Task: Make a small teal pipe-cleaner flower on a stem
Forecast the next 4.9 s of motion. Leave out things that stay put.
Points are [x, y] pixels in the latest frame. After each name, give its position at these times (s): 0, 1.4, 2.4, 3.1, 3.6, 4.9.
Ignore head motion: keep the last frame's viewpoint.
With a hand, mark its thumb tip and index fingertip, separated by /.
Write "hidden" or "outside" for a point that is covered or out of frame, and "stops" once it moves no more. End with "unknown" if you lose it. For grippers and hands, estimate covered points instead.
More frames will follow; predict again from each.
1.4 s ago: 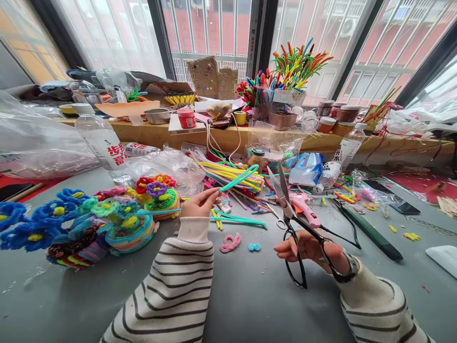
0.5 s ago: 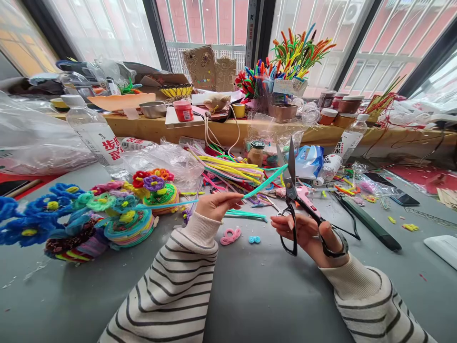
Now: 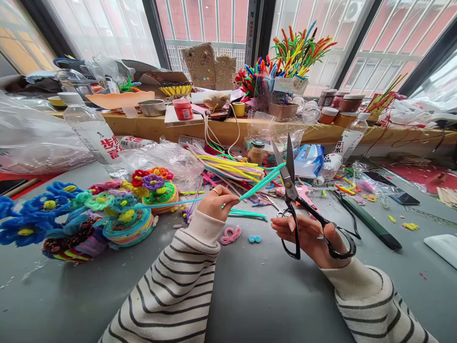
large black-handled scissors: [294, 197] [319, 232] [312, 234] hidden hidden hidden
teal pipe cleaner: [262, 183] [242, 164] [262, 186] [275, 204] [273, 205] [273, 212]
left hand: [237, 200]/[239, 199] [225, 188]/[223, 187] [253, 215]/[251, 218] [259, 238]/[256, 245] [257, 239]/[255, 241] [257, 241]/[248, 242]
right hand: [332, 226]/[293, 231] [346, 275]/[328, 260] [255, 200]/[258, 212] [294, 185]/[276, 188] [290, 184]/[283, 186] [300, 181]/[296, 188]

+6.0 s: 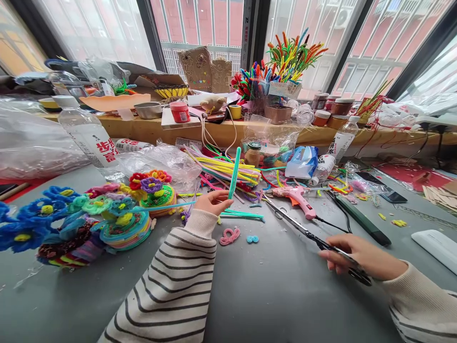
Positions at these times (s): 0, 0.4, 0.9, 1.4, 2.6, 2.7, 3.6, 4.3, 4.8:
large black-handled scissors: [313, 237] [304, 238] [273, 231] [276, 201] [288, 207] [287, 207] [297, 198] [288, 205] [304, 201]
teal pipe cleaner: [235, 172] [236, 171] [234, 169] [245, 183] [254, 180] [254, 179] [263, 182] [250, 183] [235, 169]
left hand: [236, 203]/[231, 194] [233, 199]/[230, 195] [232, 199]/[229, 198] [232, 206]/[232, 206] [226, 195]/[230, 193] [226, 195]/[231, 193] [235, 203]/[240, 203] [222, 194]/[225, 195] [222, 193]/[220, 191]
right hand: [324, 259]/[335, 267] [413, 283]/[324, 284] [331, 253]/[290, 268] [326, 230]/[281, 232] [374, 251]/[285, 243] [374, 250]/[283, 244] [340, 233]/[294, 234] [321, 238]/[293, 241] [302, 223]/[306, 229]

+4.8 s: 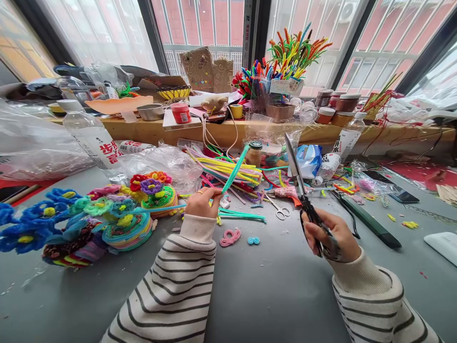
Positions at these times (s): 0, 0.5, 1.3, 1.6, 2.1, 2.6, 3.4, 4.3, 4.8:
large black-handled scissors: [306, 202] [306, 230] [308, 226] stops
teal pipe cleaner: [235, 170] [231, 166] [261, 188] [253, 186] [256, 200] [253, 199] [248, 202] stops
short teal pipe cleaner piece: hidden hidden hidden [277, 188] [280, 182] [258, 198] stops
left hand: [222, 194]/[221, 192] [226, 193]/[224, 193] [250, 208]/[249, 210] [237, 199]/[236, 198] [249, 206]/[248, 209] [246, 202]/[245, 200] [246, 202]/[244, 201] [240, 199]/[237, 199] [239, 200]/[235, 200]
right hand: [304, 226]/[309, 231] [318, 250]/[313, 239] [256, 192]/[255, 197] [273, 187]/[270, 186] [273, 186]/[267, 187] [263, 195]/[264, 196] [254, 206]/[252, 206] [252, 208]/[250, 202] [254, 206]/[250, 203]

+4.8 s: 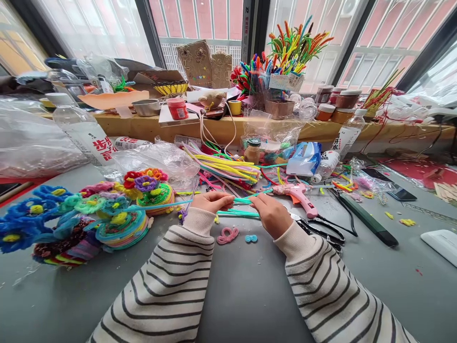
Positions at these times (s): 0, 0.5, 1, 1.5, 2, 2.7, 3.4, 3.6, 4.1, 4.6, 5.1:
teal pipe cleaner: [242, 201] [240, 201] [235, 196] [212, 183] [225, 199] [224, 197] [228, 205] [225, 202] [221, 201] [221, 201] [213, 197]
short teal pipe cleaner piece: [256, 194] [256, 194] [256, 194] [256, 194] [256, 194] [247, 190] [265, 193] [259, 202] [244, 200] stops
pink hot glue gun: [298, 194] [298, 194] [298, 194] [296, 192] [299, 193] [306, 194] [310, 197] stops
left hand: [236, 197]/[232, 197] [234, 193]/[229, 196] [236, 193]/[235, 195] [220, 184]/[222, 186] [229, 205]/[227, 205] [228, 202]/[225, 202] [242, 206]/[241, 208] [240, 204]/[240, 205] [241, 202]/[238, 193] [239, 201]/[238, 199] [237, 198]/[234, 200]
right hand: [251, 204]/[247, 200] [249, 205]/[246, 205] [247, 206]/[242, 203] [294, 195]/[305, 189] [298, 201]/[308, 198] [309, 203]/[319, 198] [266, 189]/[260, 190] [266, 187]/[264, 189] [254, 203]/[250, 202] [252, 206]/[248, 206] [253, 209]/[249, 195]

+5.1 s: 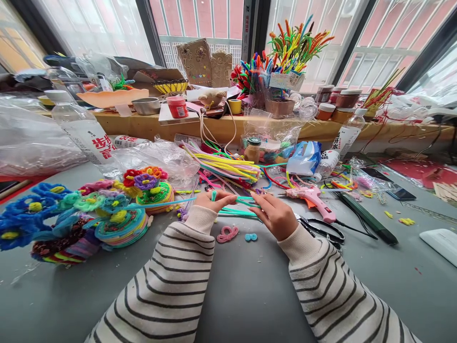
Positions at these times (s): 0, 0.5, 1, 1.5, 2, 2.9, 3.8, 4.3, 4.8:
teal pipe cleaner: [214, 195] [215, 196] [217, 196] [216, 195] [216, 190] [236, 202] [246, 207] [246, 208] [243, 210]
left hand: [238, 197]/[235, 199] [236, 193]/[236, 200] [238, 198]/[234, 202] [236, 196]/[233, 201] [230, 184]/[234, 188] [239, 188]/[241, 196] [250, 211]/[248, 207] [251, 205]/[244, 205] [247, 209]/[244, 204]
right hand: [253, 208]/[249, 193] [251, 209]/[248, 199] [251, 209]/[251, 209] [253, 207]/[250, 205] [262, 196]/[263, 199] [252, 205]/[254, 205] [253, 201]/[253, 189] [252, 202]/[252, 192] [250, 203]/[245, 194]

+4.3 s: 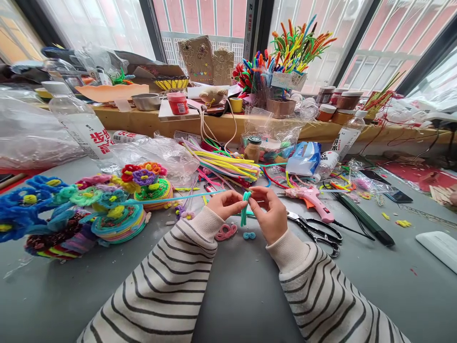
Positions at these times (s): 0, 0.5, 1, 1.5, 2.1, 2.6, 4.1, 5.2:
teal pipe cleaner: [245, 207] [243, 208] [241, 210] [225, 191] [213, 183] [201, 174] [193, 171] [216, 177]
bunch of teal pipe cleaners: [251, 213] [251, 213] [251, 213] [251, 213] [231, 210] [234, 199] [224, 191] [251, 171]
left hand: [251, 204]/[244, 204] [246, 207]/[243, 203] [246, 206]/[248, 206] [233, 188]/[232, 191] [218, 180]/[218, 180] [212, 176]/[207, 175] [206, 175]/[199, 172] [219, 180]/[220, 183]
right hand: [251, 200]/[251, 190] [250, 201]/[245, 193] [248, 199]/[242, 192] [250, 203]/[248, 202] [249, 213]/[246, 211] [254, 202]/[251, 203] [242, 197]/[241, 197] [265, 187]/[263, 190]

